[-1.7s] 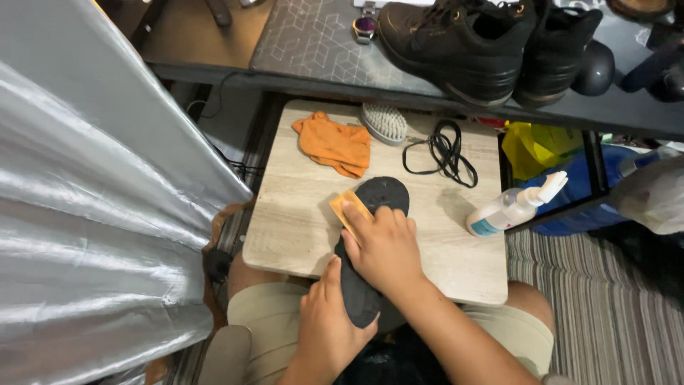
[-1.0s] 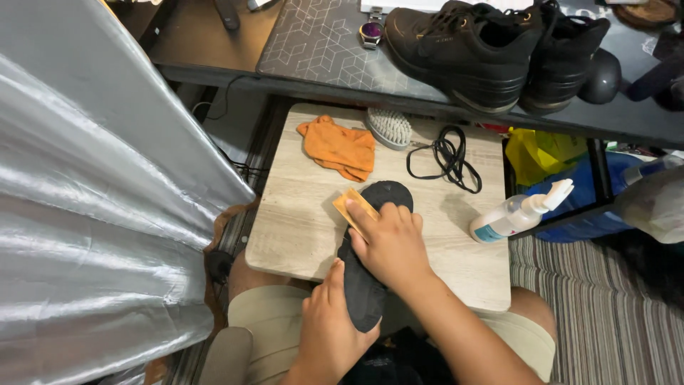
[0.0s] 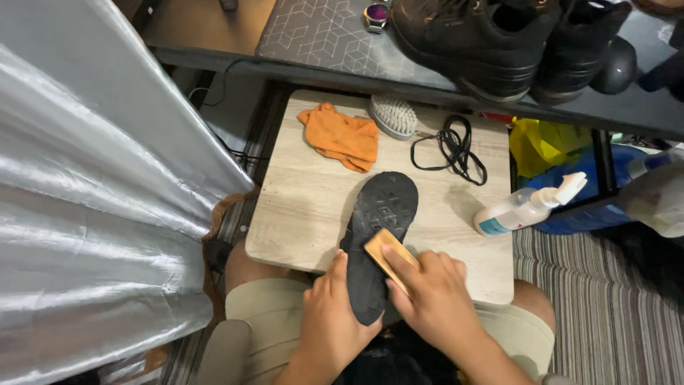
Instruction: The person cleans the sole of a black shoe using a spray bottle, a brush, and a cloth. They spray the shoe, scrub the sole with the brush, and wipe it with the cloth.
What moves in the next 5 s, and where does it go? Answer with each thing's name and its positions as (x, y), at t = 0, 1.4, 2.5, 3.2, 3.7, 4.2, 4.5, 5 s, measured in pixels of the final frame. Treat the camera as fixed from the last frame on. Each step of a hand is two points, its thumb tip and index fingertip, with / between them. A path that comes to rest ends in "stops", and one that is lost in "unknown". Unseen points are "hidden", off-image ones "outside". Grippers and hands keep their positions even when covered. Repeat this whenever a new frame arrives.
wooden scrub brush: (393, 260) (393, 254) (360, 249) (366, 206) (364, 233) (373, 243) (404, 243) (368, 215)
right hand: (389, 289)/(387, 249) (393, 282)/(385, 244) (364, 276)/(352, 243) (366, 226)/(357, 203) (369, 260)/(354, 228) (380, 271)/(363, 238) (410, 272)/(394, 236) (368, 242)/(358, 208)

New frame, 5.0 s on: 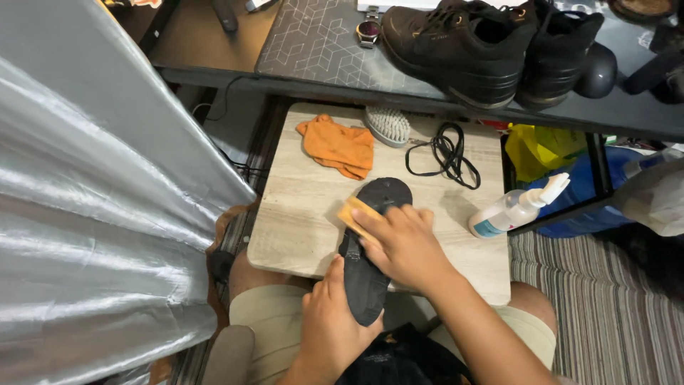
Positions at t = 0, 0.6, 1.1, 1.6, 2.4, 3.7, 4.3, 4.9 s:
wooden scrub brush: (364, 220) (363, 205) (404, 235) (403, 262) (397, 247) (383, 260) (379, 263) (364, 260)
right hand: (365, 247)/(355, 214) (362, 229)/(358, 198) (399, 257)/(401, 223) (397, 289)/(401, 249) (389, 272)/(396, 236) (381, 289)/(378, 251) (377, 295)/(371, 255) (363, 292)/(357, 251)

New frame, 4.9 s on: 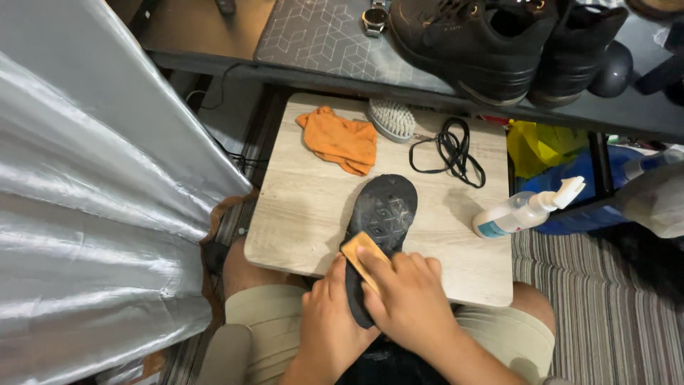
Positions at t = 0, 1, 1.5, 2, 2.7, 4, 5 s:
black shoe: (374, 250) (373, 251) (376, 249) (375, 249) (375, 250) (350, 242) (348, 242)
wooden scrub brush: (367, 260) (407, 203) (411, 234) (372, 253) (372, 264) (445, 215) hidden
left hand: (379, 312)/(341, 255) (376, 315)/(338, 255) (379, 316)/(341, 253) (376, 313)/(337, 252) (378, 317)/(341, 250) (358, 307)/(310, 251) (356, 306)/(309, 252)
right hand: (366, 292)/(361, 251) (402, 223)/(404, 193) (410, 258)/(409, 225) (376, 284)/(365, 246) (375, 294)/(366, 256) (455, 239)/(466, 223) (363, 143)/(359, 126)

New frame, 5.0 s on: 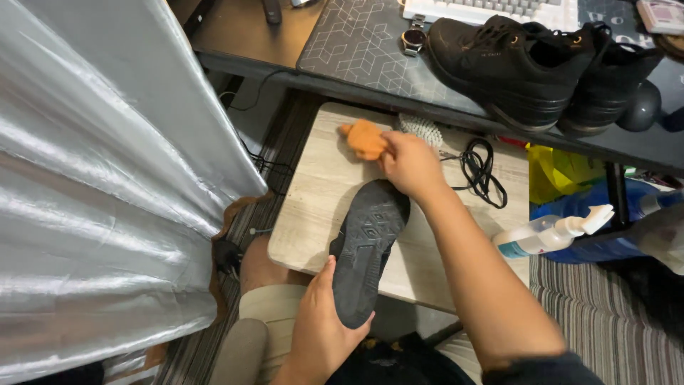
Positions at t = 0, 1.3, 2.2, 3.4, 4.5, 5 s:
orange cloth: (366, 140) (434, 204) (405, 228) (391, 250) (378, 222) (382, 225)
right hand: (386, 153)/(383, 136) (443, 219)/(437, 195) (400, 247)/(398, 230) (373, 268)/(366, 253) (383, 235)/(377, 220) (377, 240)/(374, 229)

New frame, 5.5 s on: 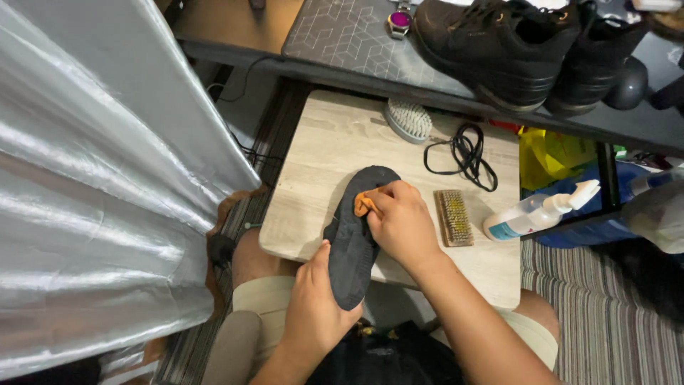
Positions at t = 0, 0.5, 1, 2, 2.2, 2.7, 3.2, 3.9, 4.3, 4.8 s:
orange cloth: (369, 203) (369, 207) (378, 211) (380, 194) (370, 229) (378, 218) (369, 220) (371, 221) (372, 203) (397, 194)
right hand: (373, 213)/(368, 197) (375, 213)/(373, 203) (384, 218)/(385, 204) (381, 208)/(374, 187) (368, 258)/(358, 238) (368, 248)/(358, 232) (358, 233)/(365, 226) (369, 230)/(376, 217) (364, 221)/(365, 211) (396, 216)/(391, 195)

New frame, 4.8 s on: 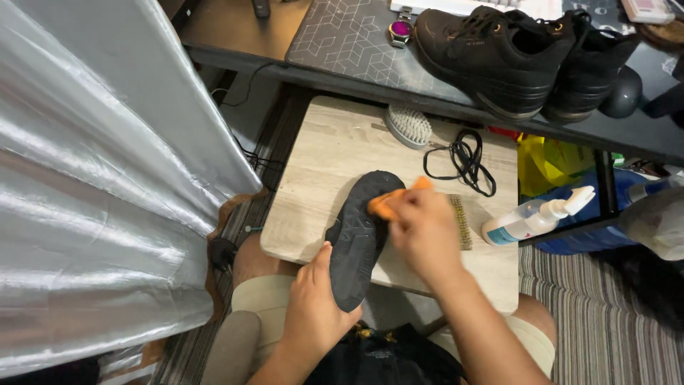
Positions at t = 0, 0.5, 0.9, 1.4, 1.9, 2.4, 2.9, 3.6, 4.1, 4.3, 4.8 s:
black shoe: (359, 240) (361, 240) (359, 240) (360, 240) (361, 240) (357, 239) (361, 240) (344, 223) (344, 221) (346, 223) (346, 226)
orange cloth: (398, 200) (371, 232) (394, 215) (358, 251) (368, 228) (380, 169) (375, 217) (406, 241) (428, 256) (426, 242) (422, 241)
left hand: (358, 299)/(325, 242) (356, 302)/(326, 244) (359, 303)/(326, 243) (357, 305)/(325, 243) (357, 301)/(326, 244) (355, 302)/(324, 243) (355, 301)/(325, 242) (353, 280)/(309, 235) (351, 275)/(303, 228) (359, 284)/(301, 228) (352, 283)/(314, 228)
right hand: (397, 222)/(392, 201) (363, 248)/(360, 237) (394, 224)/(398, 208) (366, 249)/(357, 240) (355, 240)/(353, 215) (383, 171)/(378, 170) (372, 243)/(356, 220) (406, 260)/(419, 231) (418, 279)/(445, 237) (416, 267)/(445, 241) (421, 264)/(441, 235)

